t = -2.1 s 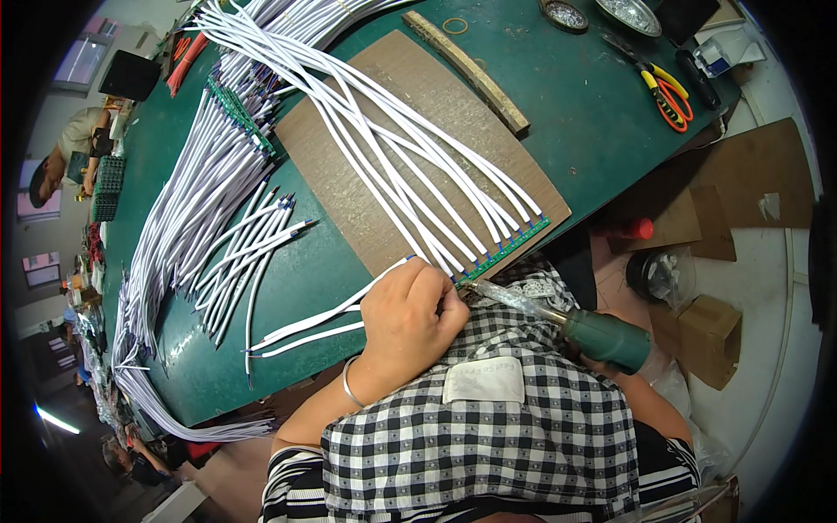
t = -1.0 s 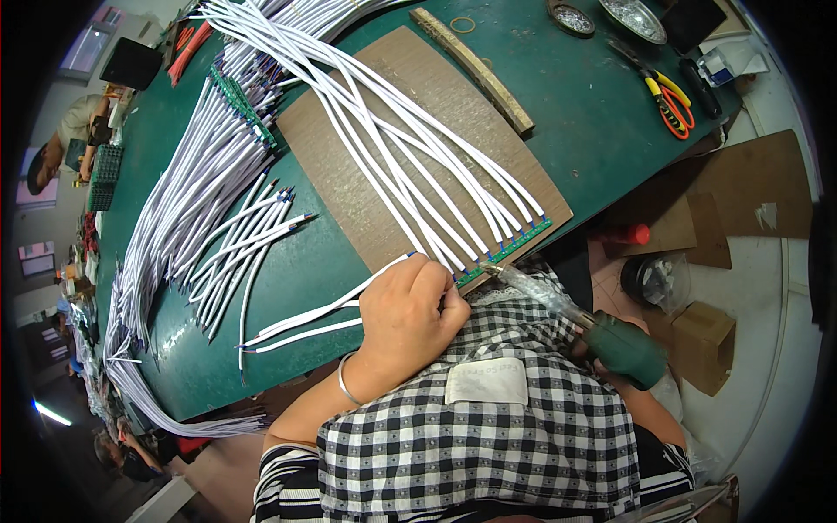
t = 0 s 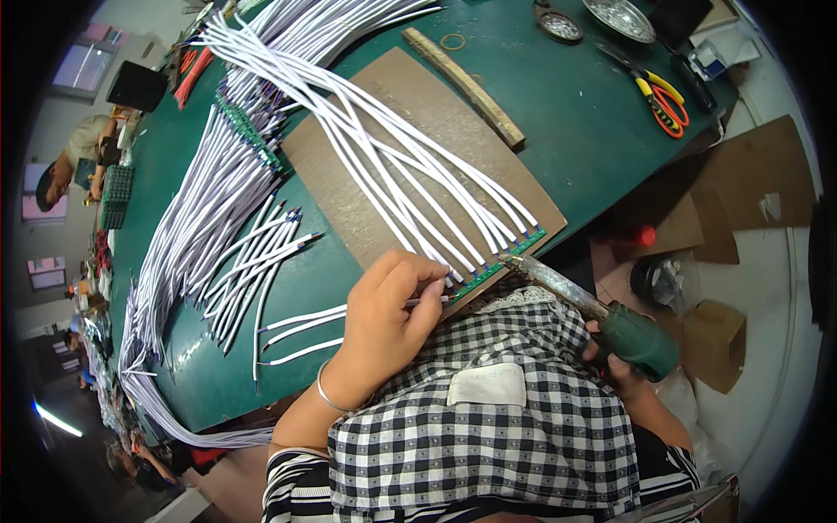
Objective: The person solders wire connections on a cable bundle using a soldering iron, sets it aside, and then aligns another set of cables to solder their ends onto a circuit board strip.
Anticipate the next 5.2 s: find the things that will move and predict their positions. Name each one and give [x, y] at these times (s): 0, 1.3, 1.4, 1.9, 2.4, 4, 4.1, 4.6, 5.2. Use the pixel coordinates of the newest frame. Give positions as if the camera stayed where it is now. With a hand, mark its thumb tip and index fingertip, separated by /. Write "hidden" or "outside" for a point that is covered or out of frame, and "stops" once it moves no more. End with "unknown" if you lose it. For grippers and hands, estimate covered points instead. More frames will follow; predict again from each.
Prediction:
green-handled soldering iron: [609, 319] [584, 332] [585, 332] [576, 334] [573, 332] [609, 303] [614, 300] [607, 302] [600, 325]
short white cable: [343, 310] [353, 313] [356, 310] [359, 307] [359, 305] [366, 300] [353, 310] stops
short white cable: [271, 255] [271, 255] [271, 255] [271, 255] [271, 255] [271, 255] [271, 255] [255, 249] [357, 299]
left hand: [432, 284]/[434, 272] [451, 301]/[452, 294] [454, 298]/[452, 291] [452, 300]/[446, 295] [453, 300]/[447, 295] [462, 296]/[457, 289] [411, 284]/[405, 274] [319, 210]/[313, 204] [453, 296]/[459, 280]
right hand: [602, 357]/[590, 336] [575, 365]/[586, 333] [575, 365]/[587, 332] [570, 367]/[582, 334] [573, 367]/[580, 333] [601, 353]/[586, 312] [605, 336]/[588, 300] [602, 341]/[586, 303] [589, 358]/[585, 336]

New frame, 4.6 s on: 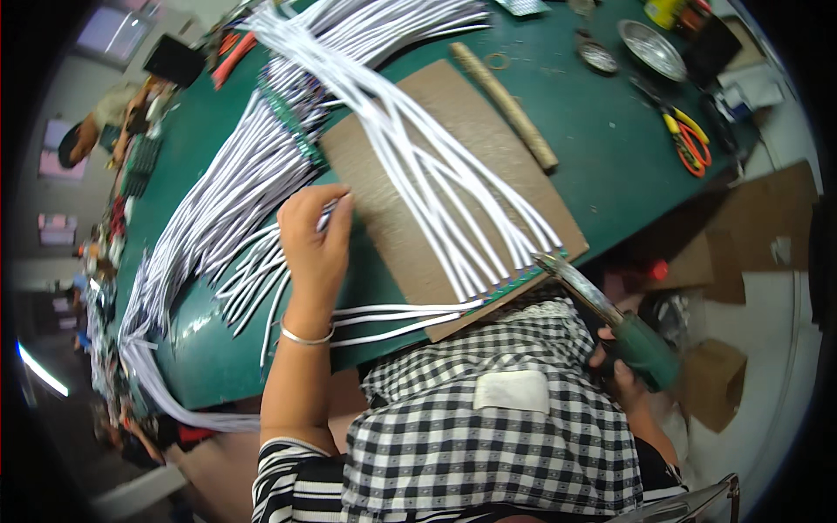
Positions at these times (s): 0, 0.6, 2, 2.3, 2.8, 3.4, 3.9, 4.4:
green-handled soldering iron: [623, 327] [613, 350] [587, 346] [597, 338] [596, 336] [617, 331] [633, 316] [624, 322]
short white cable: [284, 235] [386, 297] [399, 293] [400, 293] [402, 292] [404, 291] [414, 298] [414, 298]
short white cable: [279, 258] [279, 258] [279, 258] [279, 258] [279, 258] [279, 258] [279, 258] [337, 267]
left hand: [357, 206]/[352, 198] [479, 305]/[488, 290] [484, 299]/[481, 296] [482, 299]/[481, 297] [484, 299]/[481, 297] [481, 298]/[482, 296] [426, 284]/[424, 274] [422, 269]/[425, 262]
right hand: [614, 363]/[602, 327] [600, 381]/[596, 359] [578, 376]/[584, 358] [592, 380]/[597, 349] [597, 373]/[600, 347] [618, 368]/[606, 339] [628, 357]/[618, 328] [623, 362]/[616, 328]

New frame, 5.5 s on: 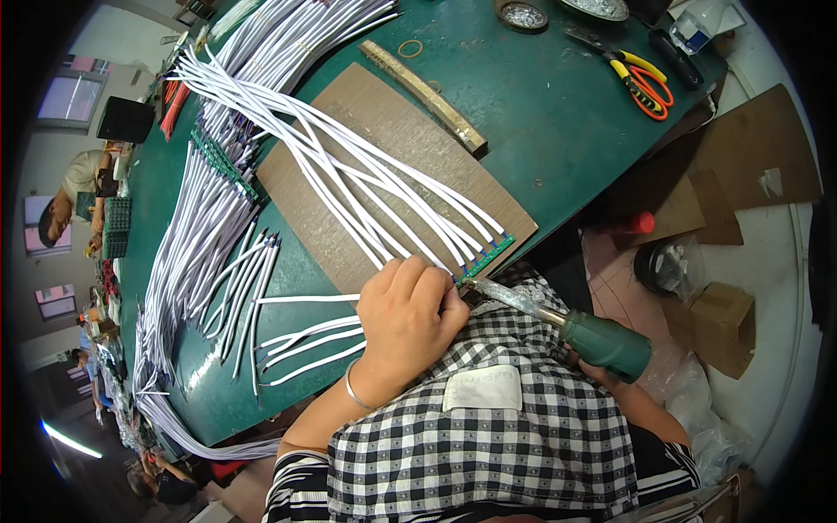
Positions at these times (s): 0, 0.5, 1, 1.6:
green-handled soldering iron: [572, 327] [569, 325] [567, 327] [599, 303]
right hand: [567, 364]/[573, 342] [568, 362]/[576, 337] [566, 361]/[574, 338] [593, 344]/[582, 313]

